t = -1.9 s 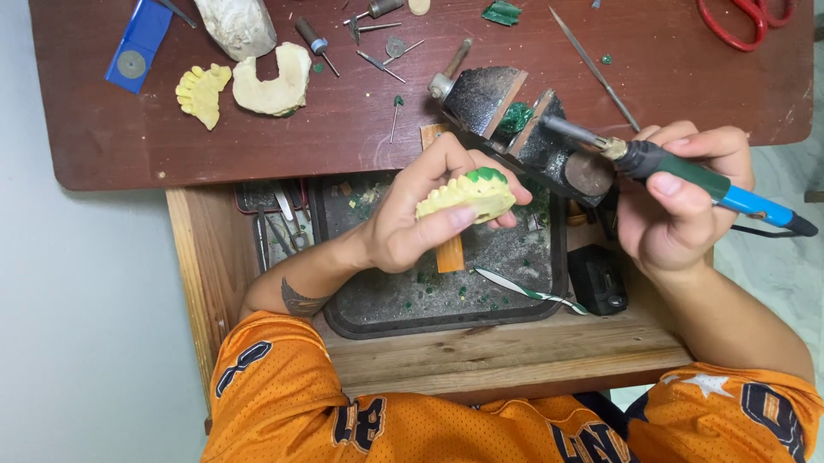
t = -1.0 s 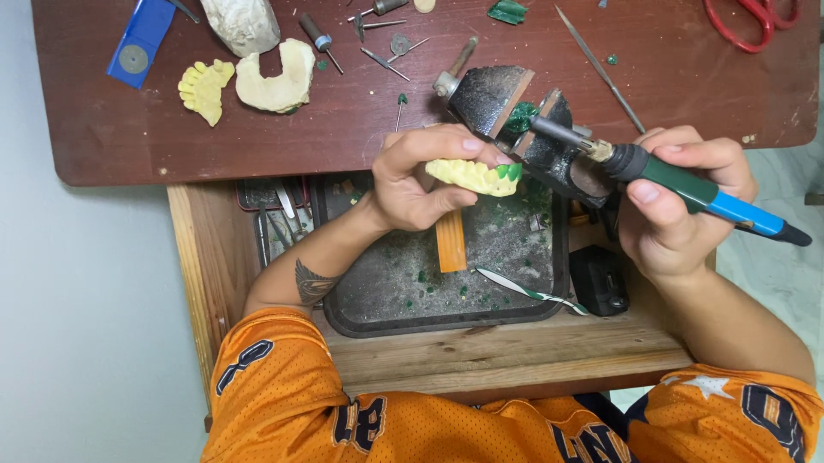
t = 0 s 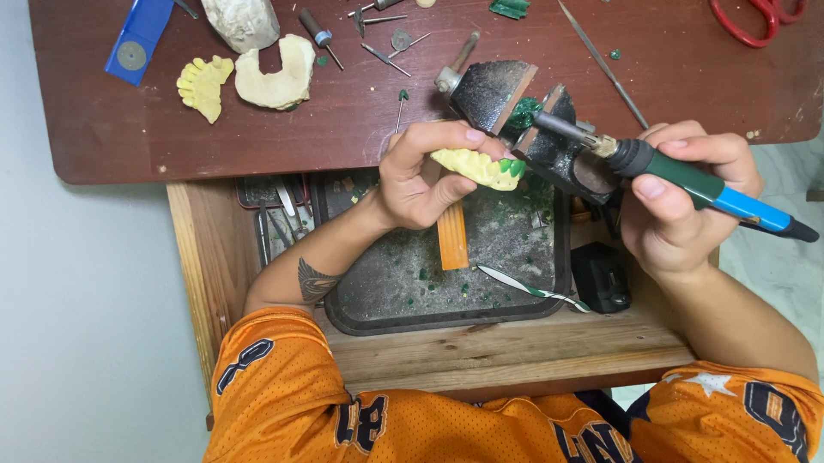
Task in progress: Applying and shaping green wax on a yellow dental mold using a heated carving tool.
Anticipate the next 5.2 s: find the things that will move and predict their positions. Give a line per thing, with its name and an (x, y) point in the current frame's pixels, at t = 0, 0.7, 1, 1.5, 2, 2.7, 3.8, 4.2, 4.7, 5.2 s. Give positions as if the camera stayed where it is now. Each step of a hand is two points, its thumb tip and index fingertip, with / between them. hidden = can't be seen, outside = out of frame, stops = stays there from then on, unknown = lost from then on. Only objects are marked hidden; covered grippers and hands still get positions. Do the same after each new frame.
green and blue heated carving tool: (675, 174) (668, 197) (666, 200) (666, 200) (665, 200) (666, 199) (665, 199) (665, 199) (688, 171) (678, 170)
left hand: (477, 187)/(474, 139) (473, 177)/(473, 125) (474, 180)/(472, 131) (475, 184)/(471, 133) (474, 186)/(470, 135) (474, 186)/(468, 132) (476, 184)/(468, 133) (475, 187)/(469, 134) (464, 169)/(448, 124) (464, 169)/(454, 130)
right hand: (642, 185)/(678, 155) (642, 216)/(671, 181) (639, 217)/(671, 183) (637, 218)/(668, 184) (637, 220)/(668, 186) (637, 216)/(670, 184) (637, 220)/(668, 186) (635, 218)/(669, 183) (676, 184)/(702, 149) (651, 184)/(689, 153)

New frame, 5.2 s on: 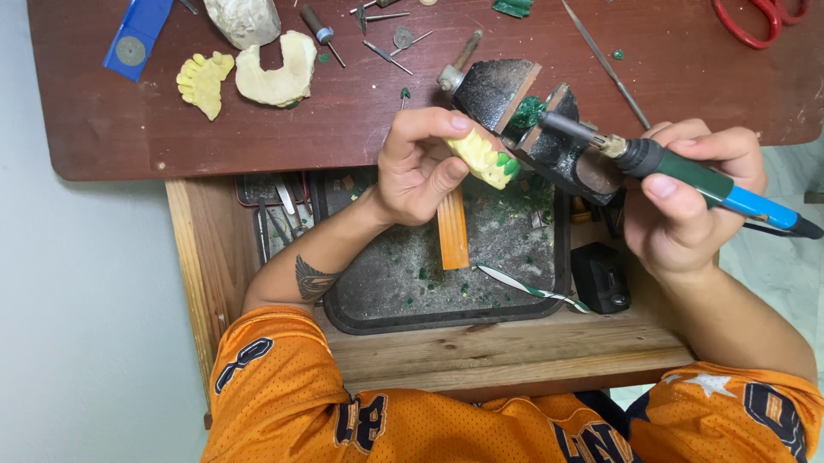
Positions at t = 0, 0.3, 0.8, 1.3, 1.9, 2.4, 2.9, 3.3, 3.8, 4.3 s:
green and blue heated carving tool: (680, 171) (677, 169) (678, 171) (678, 171) (680, 173) (673, 193) stops
left hand: (467, 169)/(457, 129) (472, 169)/(464, 123) (474, 162)/(467, 113) stops
right hand: (653, 185)/(691, 154) (647, 181)/(685, 153) (649, 183)/(688, 155) (646, 183)/(685, 155) (657, 184)/(691, 155) (643, 210)/(679, 174) stops

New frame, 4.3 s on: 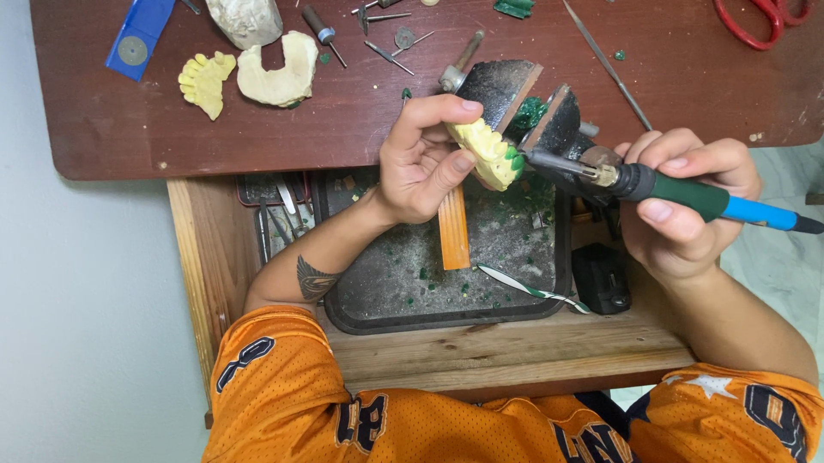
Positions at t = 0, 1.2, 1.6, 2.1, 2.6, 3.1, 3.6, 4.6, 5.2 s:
green and blue heated carving tool: (673, 192) (689, 170) (684, 169) (685, 170) (686, 169) (689, 176) (673, 194) stops
right hand: (645, 208)/(681, 173) (672, 180)/(704, 150) (661, 179)/(694, 151) (660, 179)/(694, 153) (663, 178)/(693, 151) (671, 186)/(700, 156) (645, 209)/(682, 175) stops

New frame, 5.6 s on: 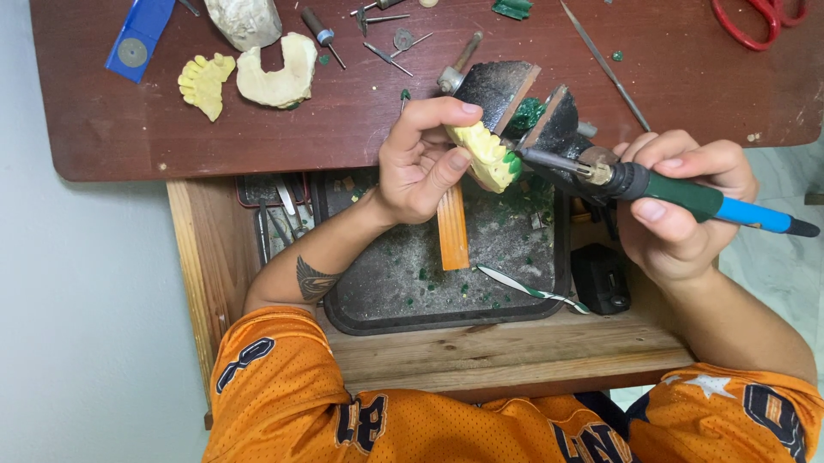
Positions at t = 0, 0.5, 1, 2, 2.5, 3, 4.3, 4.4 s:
yellow dental mold with green wax: (485, 156) (486, 155) (485, 154) (478, 160) (479, 153) (474, 159) (481, 173) (480, 173)
green and blue heated carving tool: (668, 192) (671, 192) (667, 192) (691, 174) (684, 170) (684, 169) (668, 203) (663, 203)
left hand: (467, 157)/(465, 114) (467, 156)/(464, 114) (468, 155)/(465, 113) (456, 150)/(461, 122) (492, 224)/(454, 123) (486, 196)/(453, 119) (494, 208)/(472, 142) (494, 208)/(471, 141)
right hand: (640, 209)/(674, 174) (642, 207)/(680, 175) (639, 210)/(672, 175) (673, 186)/(701, 154) (663, 179)/(694, 151) (661, 178)/(691, 152) (644, 219)/(675, 187) (640, 222)/(670, 187)

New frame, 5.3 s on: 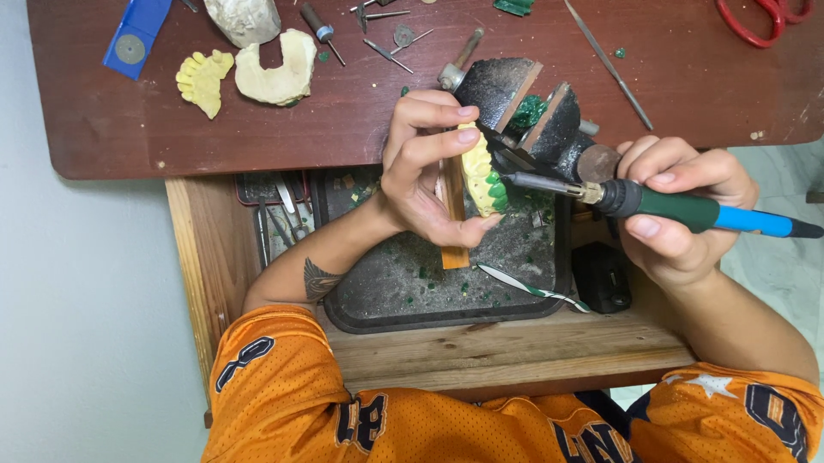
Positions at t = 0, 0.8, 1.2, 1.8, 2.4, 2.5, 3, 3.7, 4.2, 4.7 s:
green and blue heated carving tool: (661, 205) (657, 204) (660, 203) (687, 174) (685, 172) (684, 172) (686, 172) (662, 205) stops
right hand: (633, 227)/(667, 191) (630, 224)/(665, 191) (638, 223)/(669, 189) (668, 182)/(699, 154) (660, 180)/(694, 154) (662, 181)/(696, 154) (666, 181)/(699, 155) (641, 224)/(664, 189) stops

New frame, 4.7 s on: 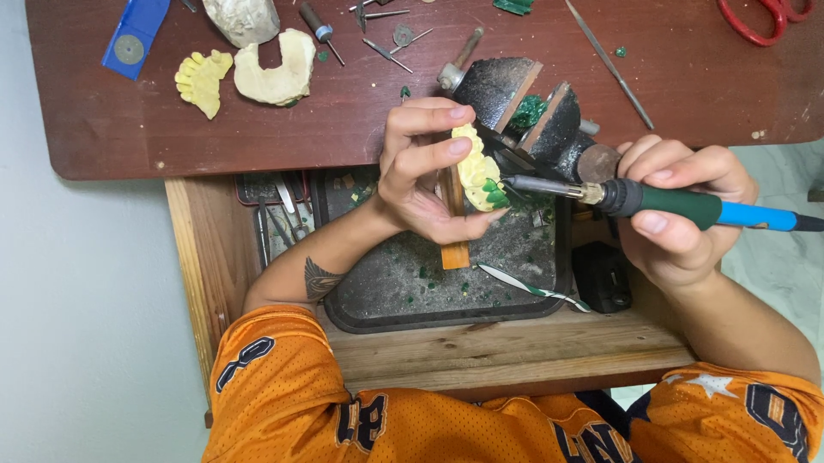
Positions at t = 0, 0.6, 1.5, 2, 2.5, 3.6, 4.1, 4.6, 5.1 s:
yellow dental mold with green wax: (479, 171) (478, 170) (478, 171) (477, 171) (478, 171) (463, 181) (444, 176) (432, 180) (412, 158)
green and blue heated carving tool: (663, 203) (657, 203) (662, 204) (662, 206) (663, 205) (676, 191) (687, 178) stops
left hand: (499, 198)/(467, 150) (500, 196)/(467, 150) (500, 198)/(465, 150) (499, 200)/(465, 150) (498, 199)/(466, 151) (491, 217)/(456, 146) (451, 224)/(451, 140) (401, 212)/(458, 137) (367, 166)/(458, 140)
right hand: (643, 222)/(667, 187) (632, 224)/(661, 190) (641, 225)/(666, 191) (638, 227)/(666, 191) (640, 227)/(667, 191) (665, 208)/(686, 172) (680, 194)/(699, 155) (677, 193)/(695, 156) (673, 198)/(693, 159)

